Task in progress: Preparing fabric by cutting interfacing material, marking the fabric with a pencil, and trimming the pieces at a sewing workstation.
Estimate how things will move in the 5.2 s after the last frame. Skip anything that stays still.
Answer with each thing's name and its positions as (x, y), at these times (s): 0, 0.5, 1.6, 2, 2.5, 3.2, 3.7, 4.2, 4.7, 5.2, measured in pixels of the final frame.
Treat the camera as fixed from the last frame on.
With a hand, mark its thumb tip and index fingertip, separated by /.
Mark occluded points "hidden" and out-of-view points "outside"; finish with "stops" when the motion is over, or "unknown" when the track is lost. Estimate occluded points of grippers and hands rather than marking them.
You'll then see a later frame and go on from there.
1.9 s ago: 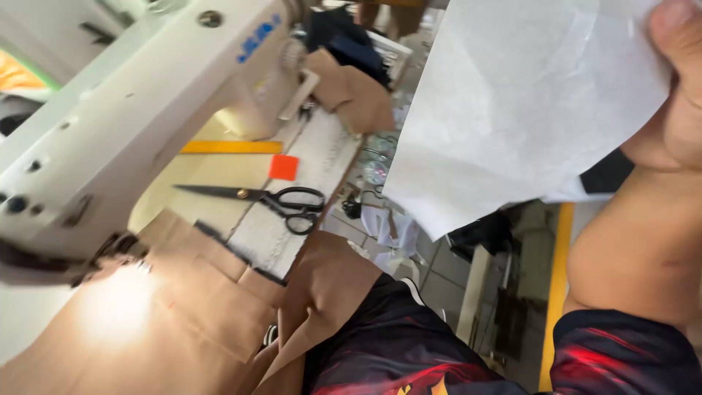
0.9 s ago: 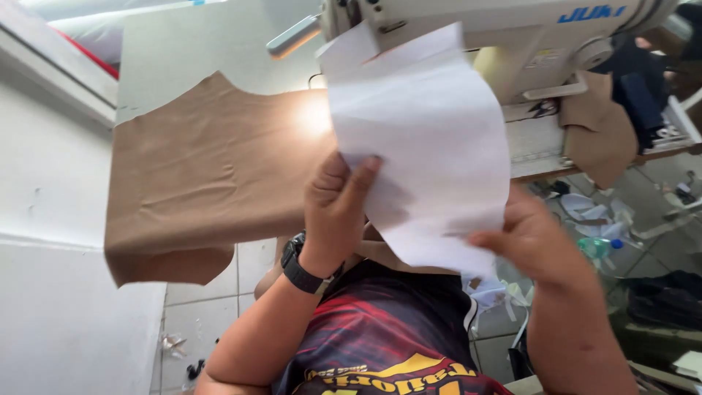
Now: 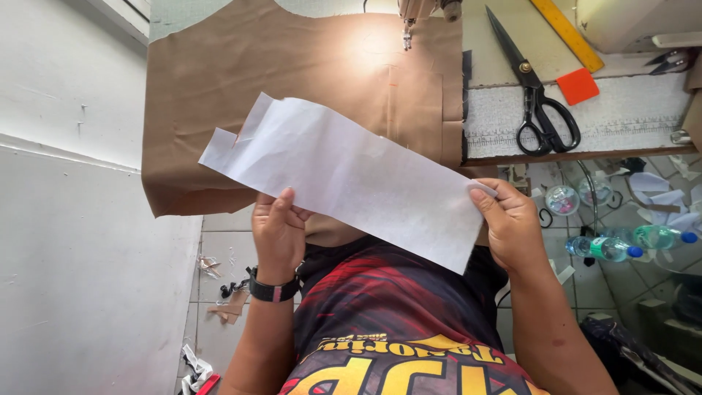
white interfacing sheet, trimmed to a strip: (346, 176) (365, 185) (356, 189) (357, 194) (335, 184) (290, 250) (374, 167) stops
black tailor's scissors: (532, 88) (532, 88) (532, 88) (532, 88) (532, 88) (532, 88) (532, 88) (532, 88) (532, 88) (560, 132)
left hand: (284, 195)/(282, 183) (300, 189)/(307, 185) (337, 201)/(336, 191) (340, 204)/(342, 195) (301, 201)/(333, 183) (281, 279)/(273, 249) (358, 103)/(334, 80) (351, 200)/(349, 201) (349, 197)/(347, 212) (346, 197)/(350, 209)
right hand: (478, 190)/(471, 186) (502, 203)/(504, 182) (503, 210)/(488, 207) (484, 234)/(476, 214) (374, 159)/(378, 160) (370, 325)/(353, 282) (383, 195)/(388, 203) (384, 190)/(387, 198) (538, 137)/(550, 115) (583, 183)/(576, 126)

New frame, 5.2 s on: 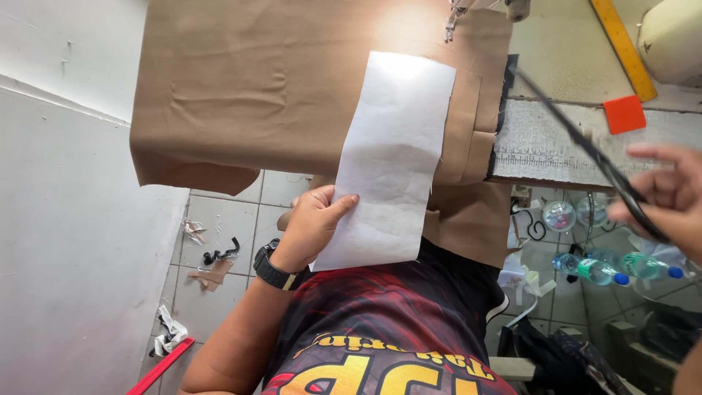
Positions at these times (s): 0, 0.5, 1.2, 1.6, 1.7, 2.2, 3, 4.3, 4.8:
white interfacing sheet, trimmed to a strip: (389, 162) (390, 158) (394, 167) (394, 169) (394, 172) (396, 161) (415, 131) stops
black tailor's scissors: (598, 159) (527, 233) (490, 229) (472, 225) (469, 224) (458, 228) (581, 117) (552, 90) (552, 90)
left hand: (356, 194)/(359, 207) (351, 193)/(349, 212) (348, 205)/(354, 215) (352, 209)/(355, 223) (352, 209)/(353, 226) (356, 212)/(325, 228) (361, 239)/(368, 231) unknown
right hand: (612, 220)/(618, 156) (560, 278)/(530, 229) (526, 269)/(492, 223) (508, 265)/(476, 220) (506, 263)/(474, 222) (496, 268)/(467, 226) (572, 170)/(592, 138) unknown

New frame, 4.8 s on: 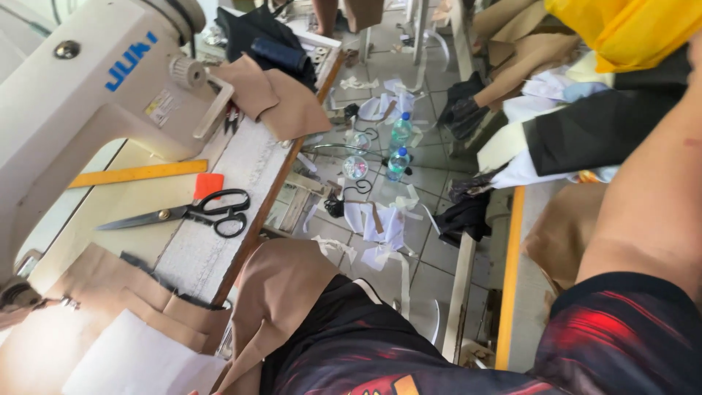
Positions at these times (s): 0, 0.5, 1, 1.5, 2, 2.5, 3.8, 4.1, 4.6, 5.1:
white interfacing sheet, trimmed to a strip: (137, 362) (141, 394) (165, 360) (141, 361) (133, 375) (141, 371) (160, 369) (177, 368) (176, 362) (167, 361)
black tailor's scissors: (184, 213) (184, 213) (190, 202) (248, 248) (263, 364) (257, 367) (257, 366) (250, 370) (219, 373) (167, 374)

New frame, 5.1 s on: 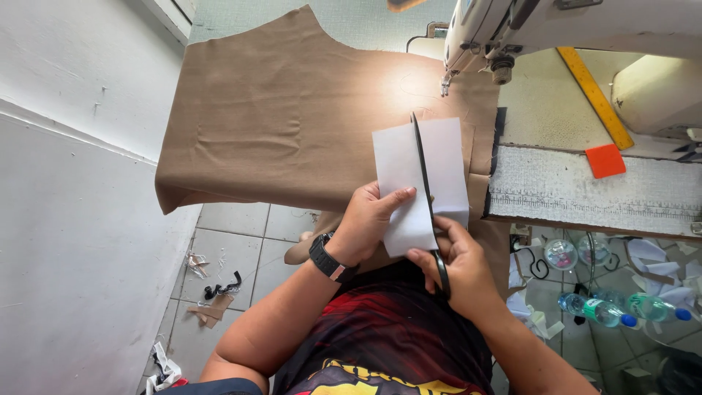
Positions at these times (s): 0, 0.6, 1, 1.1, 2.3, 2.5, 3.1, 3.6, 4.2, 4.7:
white interfacing sheet, trimmed to a strip: (408, 187) (316, 134) (324, 154) (334, 166) (339, 182) (337, 181) (334, 200) (333, 218) (281, 229) (306, 228)
black tailor's scissors: (430, 208) (439, 243) (413, 247) (415, 243) (424, 247) (425, 246) (544, 182) (569, 144) stops
white interfacing strip: hidden (443, 183) (443, 183) (443, 183) (443, 183) (443, 183) (443, 183) (443, 183) (443, 183) (456, 188)
left hand: (414, 188)/(412, 190) (320, 128)/(319, 124) (337, 154)/(351, 170) (347, 167)/(353, 203) (356, 189)/(377, 196) (358, 188)/(378, 195) (354, 214)/(352, 226) (343, 233)/(342, 232) (296, 244)/(298, 238) (325, 248)/(325, 243)
right hand: (411, 254)/(423, 221) (426, 300)/(439, 247) (404, 314)/(411, 250) (403, 307)/(411, 246) (406, 317)/(424, 253) (406, 313)/(423, 254) (517, 223)/(554, 186) (417, 198)/(419, 181) (412, 275)/(424, 276) (465, 240)/(462, 244)

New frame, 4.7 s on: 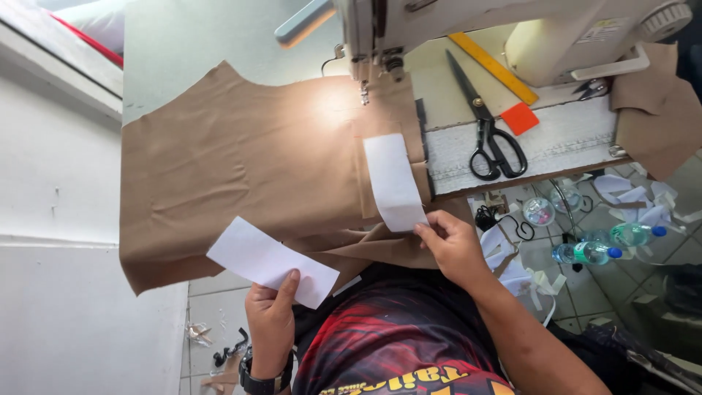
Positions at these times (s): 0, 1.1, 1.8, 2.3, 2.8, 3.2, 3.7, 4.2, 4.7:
white interfacing sheet, trimmed to a strip: (272, 261) (352, 239) (392, 200) (384, 205) (387, 203) (386, 205) (387, 206) (363, 207) (361, 209)
white interfacing strip: (394, 182) (556, 101) (523, 105) stops
large tan trouser panel: (269, 165) (269, 165) (269, 165) (269, 165) (269, 165) (274, 157) (266, 154) (268, 143) (276, 129)
left hand: (295, 274)/(295, 270) (363, 252)/(365, 249) (370, 157)/(379, 145) (300, 122)/(289, 95) (378, 162)/(379, 164) (326, 168)/(325, 173) (354, 188)/(342, 152) (357, 157)/(363, 142) (284, 79)/(281, 66)
right hand: (422, 226)/(422, 230) (624, 98)/(625, 93) (413, 209)/(423, 213) (407, 208)/(419, 214) (410, 202)/(418, 207) (410, 204)/(421, 209) (411, 206)/(420, 208) (384, 204)/(393, 206) (383, 203)/(396, 207)

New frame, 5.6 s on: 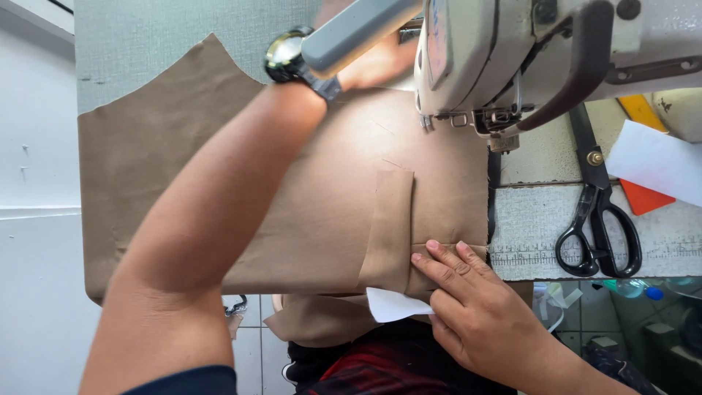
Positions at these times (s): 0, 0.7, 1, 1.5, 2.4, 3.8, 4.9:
white interfacing sheet, trimmed to a strip: (395, 305) (397, 305) (394, 304) (395, 304) (474, 244) (447, 217) (447, 217)
large tan trouser panel: (296, 192) (286, 186) (283, 187) (286, 182) (286, 181) (300, 180) (300, 180)
left hand: (411, 22)/(397, 18) (429, 251)/(429, 246) (409, 251)/(406, 231) (397, 265)/(402, 213) (424, 259)/(420, 187) (421, 250)/(431, 189) (422, 249)/(436, 189)
right hand: (430, 309)/(440, 312) (425, 304)/(432, 299) (429, 306)/(437, 309) (426, 313)/(434, 315) (487, 243)/(504, 232) (564, 198)/(570, 183) outside

